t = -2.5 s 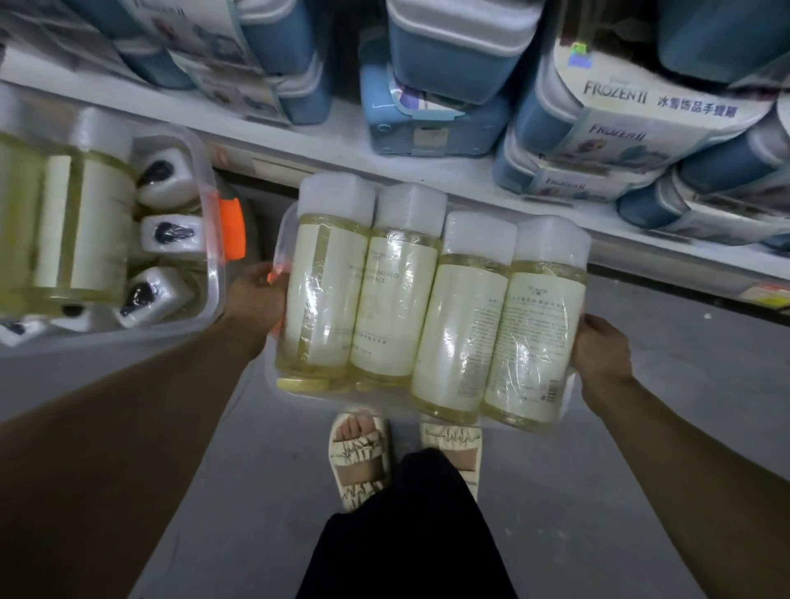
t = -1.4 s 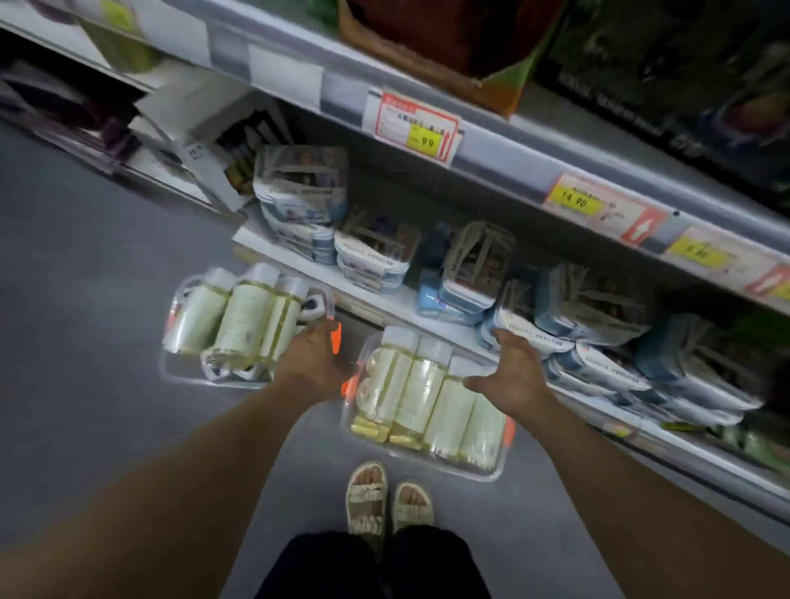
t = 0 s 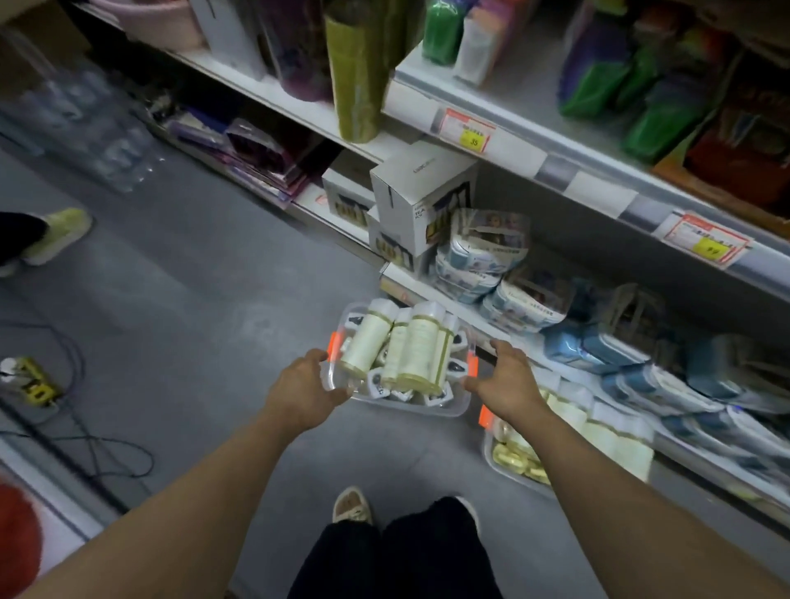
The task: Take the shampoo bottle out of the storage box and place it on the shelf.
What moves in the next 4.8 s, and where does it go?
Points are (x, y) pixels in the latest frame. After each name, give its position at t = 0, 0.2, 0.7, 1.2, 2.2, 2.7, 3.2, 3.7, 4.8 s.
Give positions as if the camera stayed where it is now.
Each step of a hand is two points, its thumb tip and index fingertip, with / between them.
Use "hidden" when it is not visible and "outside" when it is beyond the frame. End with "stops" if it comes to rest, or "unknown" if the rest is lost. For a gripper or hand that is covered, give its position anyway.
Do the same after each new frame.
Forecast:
yellow shampoo bottle with white cap: (422, 346) (422, 346) (422, 346) (421, 341) (402, 325) (408, 311) (393, 311) (392, 321) (382, 296)
yellow shampoo bottle with white cap: (442, 353) (442, 353) (442, 353) (442, 353) (442, 353) (442, 353) (442, 353) (436, 350) (447, 323)
left hand: (350, 387)/(325, 352) (355, 374)/(331, 342) (405, 358)/(386, 336) (435, 365)/(407, 337) (402, 332)/(400, 326) (402, 340)/(390, 302) (394, 337)/(378, 307) (400, 347)/(383, 322) (392, 325)/(371, 298)
right hand: (460, 379)/(489, 341) (454, 371)/(480, 337) (445, 347)/(462, 332) (446, 353)/(454, 344) (416, 297)/(410, 309) (396, 282)/(424, 294) (433, 305)/(433, 314) (421, 351)/(451, 357) (420, 337)/(464, 328)

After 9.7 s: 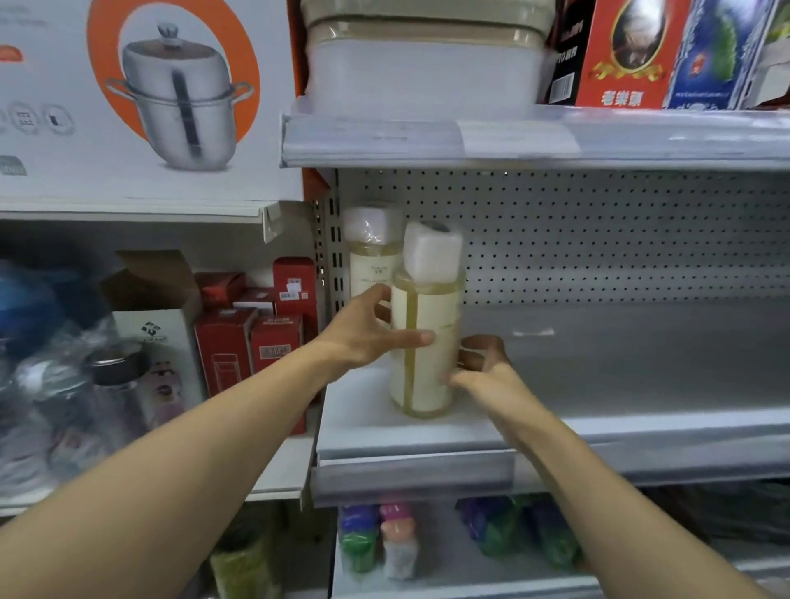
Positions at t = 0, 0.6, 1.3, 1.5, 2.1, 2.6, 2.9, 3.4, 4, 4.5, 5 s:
yellow shampoo bottle with white cap: (426, 321) (387, 306) (427, 291) (436, 286) (430, 271) (426, 268) (425, 266) (428, 267) (428, 267) (428, 267) hidden
left hand: (433, 337)/(411, 302) (387, 373)/(370, 325) (401, 350)/(405, 317) (393, 332)/(381, 312) (372, 326)/(348, 296) (369, 327)/(345, 297) (366, 332)/(339, 302) (385, 344)/(352, 314) (424, 432)/(372, 387) outside/(376, 577) outside
right hand: (437, 374)/(458, 345) (390, 378)/(415, 348) (412, 359)/(447, 325) (412, 344)/(452, 316) (414, 320)/(446, 297) (417, 315)/(443, 293) (415, 312)/(442, 292) (441, 343)/(456, 304) (488, 422)/(490, 347) outside/(500, 519) outside

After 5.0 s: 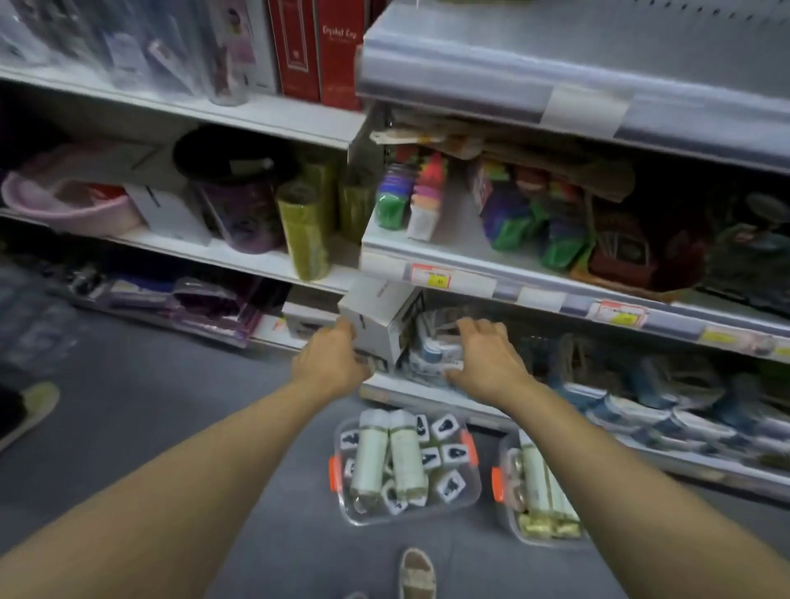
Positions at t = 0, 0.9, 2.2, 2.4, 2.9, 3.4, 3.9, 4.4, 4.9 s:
yellow shampoo bottle with white cap: (370, 455) (370, 455) (386, 442) (387, 443) (394, 444) (383, 424) (306, 401) (242, 202) outside
yellow shampoo bottle with white cap: (407, 457) (407, 457) (414, 441) (410, 442) (409, 444) (399, 424) (391, 410) (537, 239) outside
left hand: (371, 366)/(352, 335) (373, 478)/(351, 462) (382, 463)/(356, 456) (389, 466)/(363, 455) (396, 469)/(369, 451) (380, 446)/(350, 426) (348, 378)/(304, 353) (350, 252)/(275, 210) outside
right hand: (441, 367)/(459, 321) (414, 465)/(423, 435) (418, 458)/(439, 443) (414, 459)/(435, 443) (417, 460)/(438, 442) (411, 439)/(435, 415) (409, 391)/(449, 341) (449, 280)/(536, 199) outside

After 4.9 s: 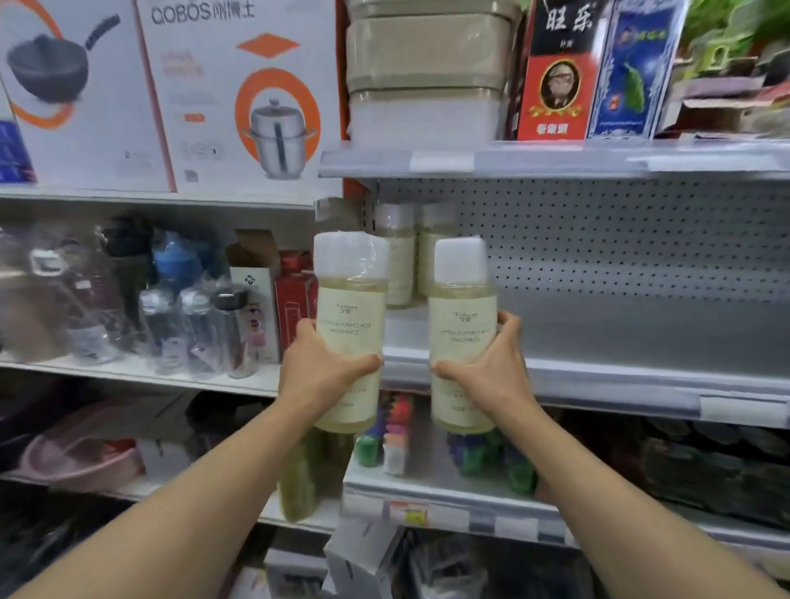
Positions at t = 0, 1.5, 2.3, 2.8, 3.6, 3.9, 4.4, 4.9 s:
yellow shampoo bottle with white cap: (349, 331) (375, 263) (384, 263) (385, 263) (387, 265) (387, 265) (387, 265) hidden
yellow shampoo bottle with white cap: (463, 336) (435, 264) (433, 259) (432, 260) (432, 260) (432, 260) (432, 260) hidden
left hand: (381, 356)/(329, 325) (397, 285)/(364, 266) (405, 289)/(378, 265) (405, 289)/(377, 265) (380, 333)/(358, 294) (380, 356)/(362, 313) (402, 502)/(380, 453) outside
right hand: (430, 363)/(485, 315) (419, 299)/(448, 289) (422, 303)/(456, 286) (436, 307)/(465, 290) (451, 327)/(467, 288) (449, 348)/(468, 301) (467, 499)/(489, 441) outside

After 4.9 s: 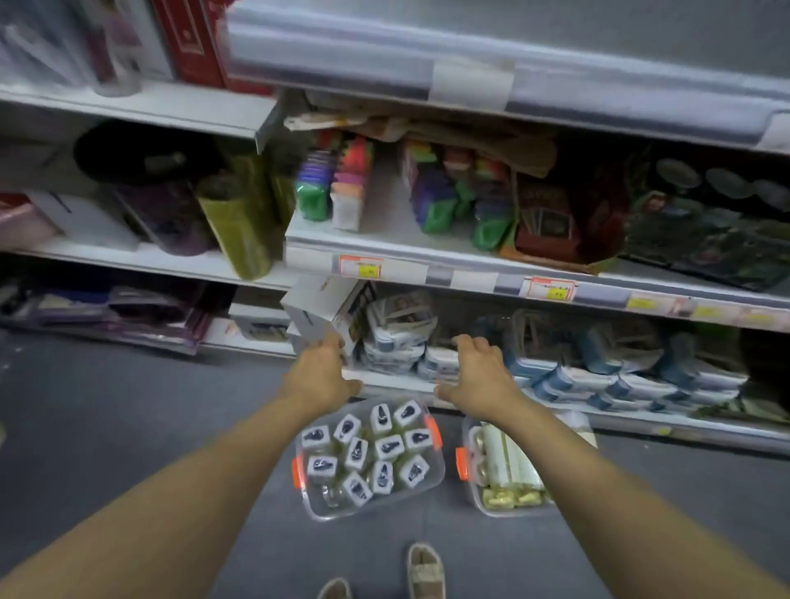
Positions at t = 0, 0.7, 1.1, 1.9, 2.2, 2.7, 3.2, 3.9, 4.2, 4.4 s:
yellow shampoo bottle with white cap: (357, 489) (357, 489) (357, 489) (353, 482) (348, 458) (373, 421) (371, 412) (387, 420) (397, 424) (400, 425)
left hand: (362, 383)/(341, 343) (375, 488)/(351, 457) (347, 500)/(352, 464) (342, 482)/(349, 465) (348, 451)/(340, 436) (362, 397)/(352, 384) (376, 402)/(365, 393) (366, 446)/(361, 420) (374, 477)/(359, 466) (390, 479)/(372, 474)
right hand: (432, 386)/(455, 344) (419, 471)/(419, 440) (389, 483)/(388, 454) (387, 479)/(381, 451) (366, 482)/(365, 439) (365, 443)/(378, 412) (365, 437)/(383, 401) (377, 442)/(392, 417) (386, 444)/(404, 420) (388, 444)/(407, 422)

